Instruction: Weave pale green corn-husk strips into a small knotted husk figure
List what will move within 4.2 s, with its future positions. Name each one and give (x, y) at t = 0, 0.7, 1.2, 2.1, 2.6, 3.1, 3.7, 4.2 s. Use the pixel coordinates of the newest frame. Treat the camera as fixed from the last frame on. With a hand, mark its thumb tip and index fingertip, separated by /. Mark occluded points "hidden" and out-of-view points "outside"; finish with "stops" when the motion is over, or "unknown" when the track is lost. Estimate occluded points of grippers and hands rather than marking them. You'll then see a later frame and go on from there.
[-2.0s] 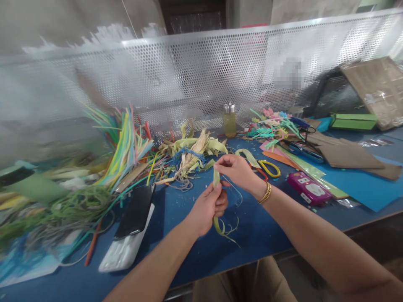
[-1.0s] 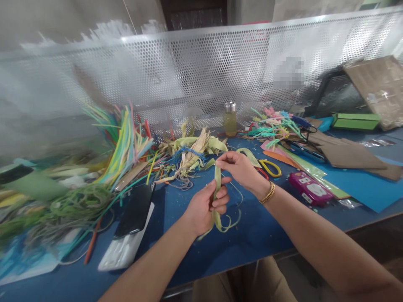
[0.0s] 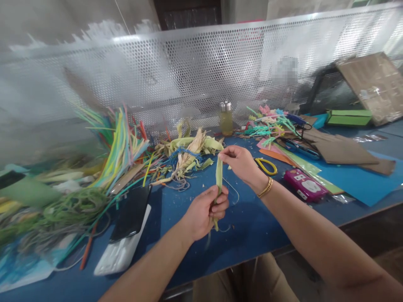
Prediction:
pale green corn-husk strip bundle: (219, 183) (217, 181) (216, 181) (218, 176) (220, 177) (221, 182) (219, 174) (195, 168)
left hand: (221, 186)/(226, 193) (220, 185)/(221, 193) (221, 184)/(222, 191) (220, 184)/(221, 192) (222, 187)/(224, 194) (224, 190)/(225, 193) (219, 190)/(218, 191) (201, 178)/(200, 181)
right hand: (219, 156)/(220, 158) (222, 155)/(222, 157) (222, 152)/(223, 155) (228, 148)/(229, 151) (227, 149)/(228, 151) (226, 152)/(228, 155) (225, 152)/(225, 155) (217, 162)/(218, 166)

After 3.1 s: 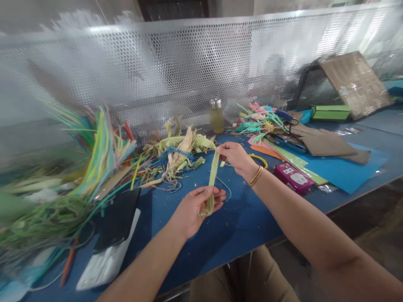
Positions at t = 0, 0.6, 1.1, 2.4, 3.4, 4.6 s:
pale green corn-husk strip bundle: (212, 180) (210, 173) (184, 168) (101, 171) (93, 175) (100, 179)
thin grey twine: hidden hidden hidden (159, 190) (160, 185) (174, 194)
left hand: (215, 188)/(217, 191) (210, 188)/(209, 190) (191, 177)/(190, 180) (122, 169)/(127, 173) (112, 174)/(115, 177) (101, 171)/(101, 178)
right hand: (217, 149)/(218, 152) (216, 150)/(216, 153) (208, 160)/(210, 165) (186, 141)/(192, 145) (174, 167)/(176, 166) (232, 175)/(232, 177)

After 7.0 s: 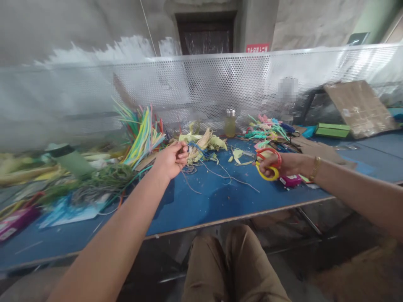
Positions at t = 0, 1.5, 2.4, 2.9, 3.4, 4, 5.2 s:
pale green corn-husk strip bundle: (183, 141) (191, 158) (185, 157) (179, 138) (183, 136) (174, 140) (146, 114)
red and yellow handled scissors: (268, 162) (208, 174) (238, 156) (256, 159) stops
thin grey twine: (217, 174) (197, 169) (205, 191) (193, 175) (196, 171) (210, 153) (199, 165)
left hand: (185, 144)/(184, 145) (194, 153)/(196, 152) (188, 160)/(185, 165) (182, 138)/(181, 142) (188, 136)/(185, 139) (176, 140)/(172, 142) (144, 118)/(147, 119)
right hand: (260, 166)/(261, 167) (210, 165)/(200, 180) (241, 139)/(225, 154) (251, 159)/(260, 154) (213, 163)/(212, 162) (235, 155)/(237, 157) (201, 157)/(204, 158)

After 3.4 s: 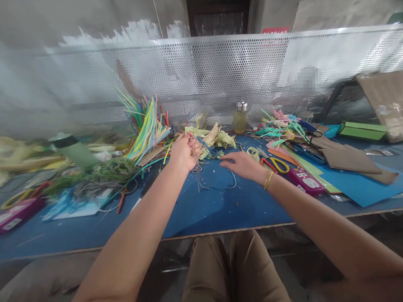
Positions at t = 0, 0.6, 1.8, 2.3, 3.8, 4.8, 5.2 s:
pale green corn-husk strip bundle: (190, 133) (179, 136) (149, 106) (194, 137) (232, 147) (221, 170) (222, 171)
thin grey twine: (203, 174) (218, 152) (206, 165) (217, 161) (226, 166) stops
left hand: (195, 133)/(191, 136) (181, 136)/(177, 139) (147, 110)/(149, 112) (193, 136)/(192, 138) (231, 161)/(232, 169) (216, 150)/(213, 152) (222, 153)/(217, 158)
right hand: (221, 165)/(220, 162) (246, 155)/(248, 158) (208, 157)/(211, 158) (215, 145)/(219, 151) (226, 145)/(226, 150) (215, 157)/(212, 172) (217, 167)/(218, 176)

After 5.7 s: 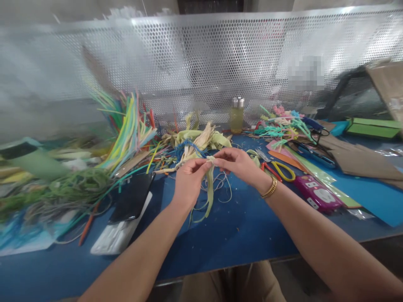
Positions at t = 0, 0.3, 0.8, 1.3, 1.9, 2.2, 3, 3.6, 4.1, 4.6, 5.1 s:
pale green corn-husk strip bundle: (210, 186) (209, 186) (214, 188) (211, 190) (212, 189) (211, 189) (212, 190) (215, 194) (211, 195) stops
left hand: (213, 163)/(210, 163) (212, 163)/(204, 159) (216, 165)/(210, 166) (214, 165)/(206, 165) (216, 166)/(208, 164) (214, 166)/(206, 164) (216, 167)/(210, 167) (214, 160)/(224, 169) (217, 164)/(223, 172) stops

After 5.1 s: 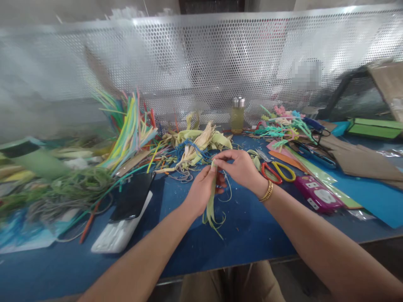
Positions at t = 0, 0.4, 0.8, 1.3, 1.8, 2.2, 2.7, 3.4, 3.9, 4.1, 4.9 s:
pale green corn-husk strip bundle: (212, 193) (212, 198) (219, 194) (219, 194) (216, 193) (220, 195) (217, 195) (229, 172) (230, 166) stops
left hand: (220, 166)/(221, 172) (220, 166)/(218, 175) (214, 165)/(225, 169) (220, 168)/(227, 168) (222, 168)/(226, 175) (220, 166)/(224, 170) (226, 169)/(226, 176) (235, 181)/(236, 185) (229, 173)/(234, 179) (229, 175)/(233, 181) (225, 174)/(220, 178)
right hand: (216, 161)/(214, 161) (214, 163)/(212, 164) (217, 158)/(216, 161) (218, 155)/(217, 159) (219, 156)/(218, 158) (217, 160)/(215, 163) (219, 158)/(218, 161) (235, 141)/(233, 145) (239, 138)/(237, 141) stops

